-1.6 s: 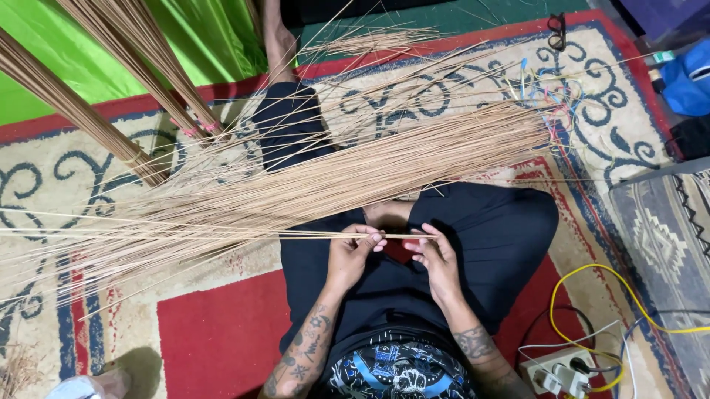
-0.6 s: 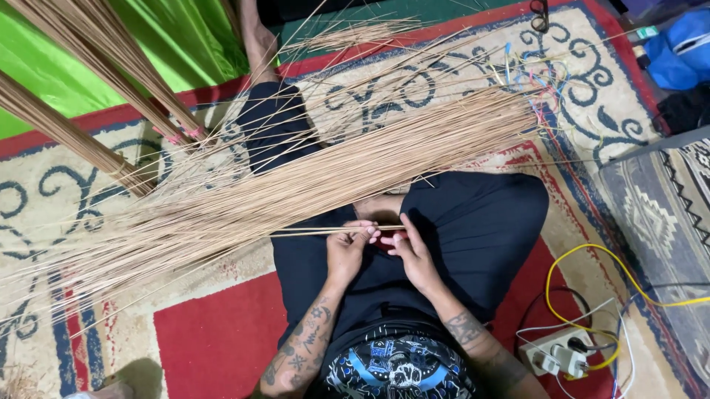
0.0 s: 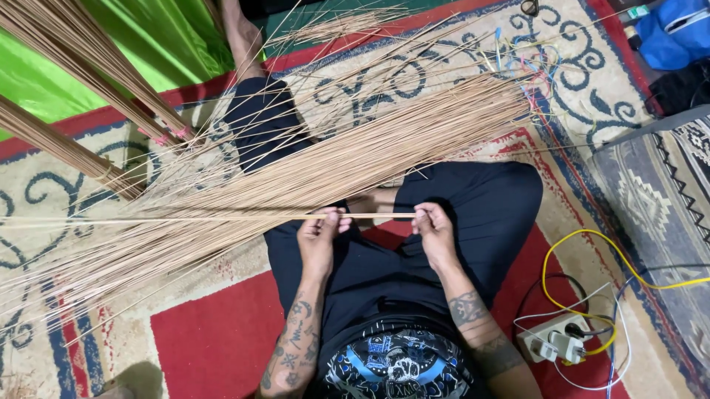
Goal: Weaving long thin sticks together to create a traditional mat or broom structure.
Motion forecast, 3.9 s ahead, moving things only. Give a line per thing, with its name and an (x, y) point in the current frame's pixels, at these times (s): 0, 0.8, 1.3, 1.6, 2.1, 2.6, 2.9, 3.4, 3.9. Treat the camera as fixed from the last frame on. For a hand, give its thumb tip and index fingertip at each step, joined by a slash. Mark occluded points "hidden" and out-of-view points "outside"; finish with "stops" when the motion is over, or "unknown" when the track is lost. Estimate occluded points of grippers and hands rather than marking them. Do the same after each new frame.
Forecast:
small bunch of thin sticks: (211, 218) (245, 216) (251, 217) (268, 216) (323, 208) (366, 210) (378, 214) (386, 211) (386, 214)
left hand: (333, 214)/(334, 208) (307, 211)/(309, 209) (315, 210)/(315, 210) (336, 211)/(337, 210) (327, 207)/(329, 210) (358, 215)/(359, 212) (359, 213)/(361, 208) (352, 212)/(355, 206) (364, 219)/(368, 226)
right hand: (419, 212)/(414, 207) (475, 201)/(458, 194) (476, 198)/(449, 192) (459, 201)/(438, 195) (467, 197)/(452, 203) (439, 198)/(427, 203) (440, 199)/(427, 203) (445, 198)/(432, 202) (434, 200)/(421, 205)

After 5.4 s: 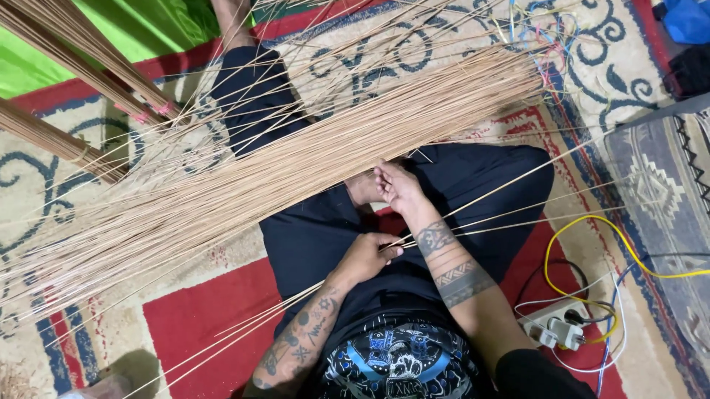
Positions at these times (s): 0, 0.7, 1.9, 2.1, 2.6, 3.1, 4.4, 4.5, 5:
small bunch of thin sticks: (394, 245) (387, 246) (391, 217) (392, 216) (402, 228) stops
large bundle of thin sticks: (308, 161) (296, 145) (315, 120) stops
long pale thin stick: hidden hidden (429, 168) (435, 181) (445, 191) (498, 216) (423, 220) (387, 223) (293, 223)
left hand: (397, 252)/(402, 246) (399, 253)/(403, 247) (367, 216)/(374, 220) (370, 219)/(379, 219) (291, 195)/(294, 179) (398, 215)/(400, 207) (330, 220)/(329, 208) (341, 219)/(340, 209) (331, 221)/(331, 216)
right hand: (380, 160)/(382, 167) (340, 153)/(339, 155) (449, 165)/(435, 161) (467, 181)/(453, 177) (504, 186)/(494, 183) (430, 210)/(413, 210) (468, 216)/(452, 211) (458, 217)/(442, 213) (470, 213)/(453, 209)

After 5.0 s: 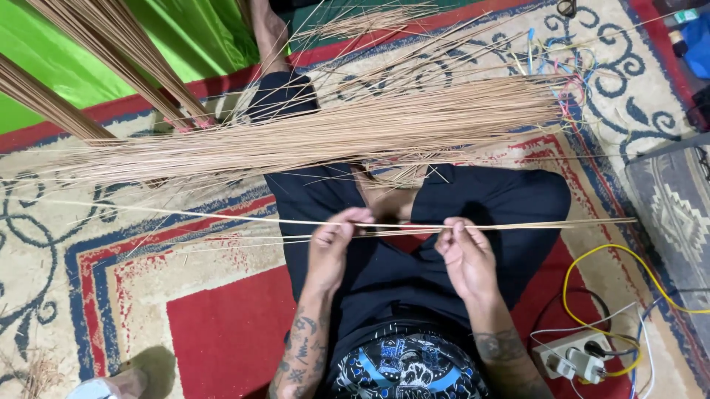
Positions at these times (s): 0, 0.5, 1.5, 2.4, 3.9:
small bunch of thin sticks: (399, 233) (399, 233) (399, 233) (399, 233) (413, 228)
long pale thin stick: (300, 222) (273, 236) (270, 236) (283, 217) (331, 224)
left hand: (335, 222)/(336, 219) (367, 226)/(364, 208) (371, 229)/(370, 223) (345, 217)/(343, 212) (281, 210)/(285, 210)
right hand: (466, 219)/(450, 215) (447, 220)/(432, 216) (448, 218)/(443, 208) (494, 208)/(479, 208) (558, 217)/(537, 224)

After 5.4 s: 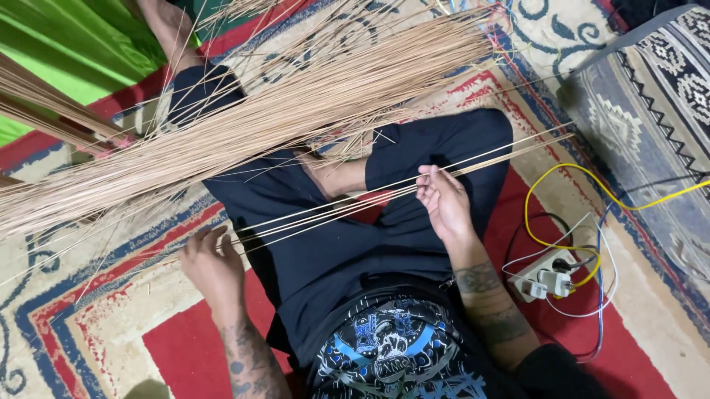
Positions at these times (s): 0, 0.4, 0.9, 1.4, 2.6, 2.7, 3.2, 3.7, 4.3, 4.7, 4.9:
small bunch of thin sticks: (372, 201) (363, 204) (362, 204) (351, 226) (339, 227) (340, 227) (339, 230) (341, 231) (353, 237) stops
long tan thin stick: hidden hidden hidden hidden hidden hidden hidden (367, 119) (398, 136) (412, 184) (405, 181)
left hand: (228, 237)/(227, 231) (314, 217)/(319, 216) (336, 224)/(329, 218) (338, 225)/(332, 210) (295, 147)/(295, 148) (297, 143)/(299, 145) (276, 131)/(285, 136) (289, 147)/(289, 145) (271, 206)/(266, 204) (270, 221)/(289, 218) (221, 231)/(238, 224)
right hand: (434, 167)/(421, 167) (441, 167)/(432, 164) (397, 180)/(397, 165) (376, 220)/(375, 216) (364, 225)/(360, 214) (363, 225)/(359, 214) (365, 228)/(360, 215) (366, 230)/(362, 214) (366, 222)/(369, 190) (452, 164)/(438, 166) (496, 151)/(484, 151)

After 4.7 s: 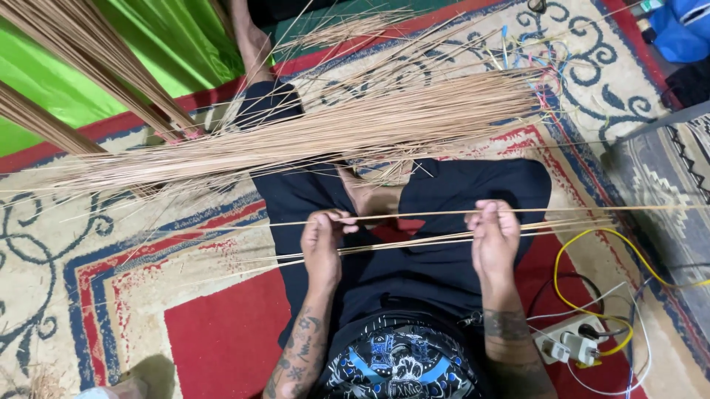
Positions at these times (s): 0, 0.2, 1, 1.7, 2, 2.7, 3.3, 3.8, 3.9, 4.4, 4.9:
long tan thin stick: (455, 213) (449, 208) (402, 217) (376, 225) (361, 214) (352, 215) (365, 221) stops
left hand: (318, 216)/(335, 218) (273, 215)/(287, 214) (201, 232)/(204, 217) (312, 223)/(314, 223) (260, 215)/(263, 206) (247, 216)/(247, 207) (333, 218)/(335, 210) (334, 221)/(329, 211) (337, 221)/(332, 212) (342, 225)/(333, 211) (332, 220)/(330, 212)
right hand: (495, 204)/(481, 203) (540, 200)/(528, 199) (521, 198)/(505, 199) (437, 218)/(423, 215) (496, 205)/(481, 203) (493, 206)/(483, 203) (436, 218)/(422, 214) (461, 210)/(446, 206) stops

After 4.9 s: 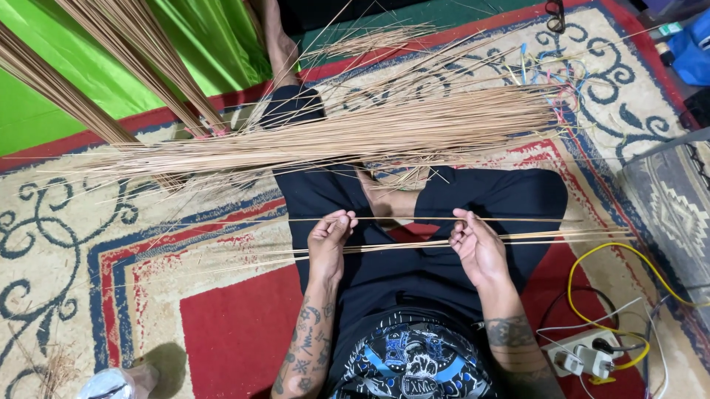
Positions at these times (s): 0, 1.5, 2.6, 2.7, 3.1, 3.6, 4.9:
small bunch of thin sticks: (410, 245) (410, 245) (409, 245) (408, 246) (405, 247) (399, 257) (396, 269)
left hand: (345, 219)/(344, 212) (311, 221)/(315, 213) (381, 238)/(387, 239) (379, 241)/(383, 241) (383, 256)/(385, 250) (386, 255)/(391, 228) (359, 176)/(347, 172)
right hand: (472, 213)/(457, 210) (498, 211)/(483, 214) (455, 216)/(465, 199) (436, 238)/(435, 227) (431, 244)/(426, 241) (426, 252)/(425, 257) (406, 228)/(404, 214)

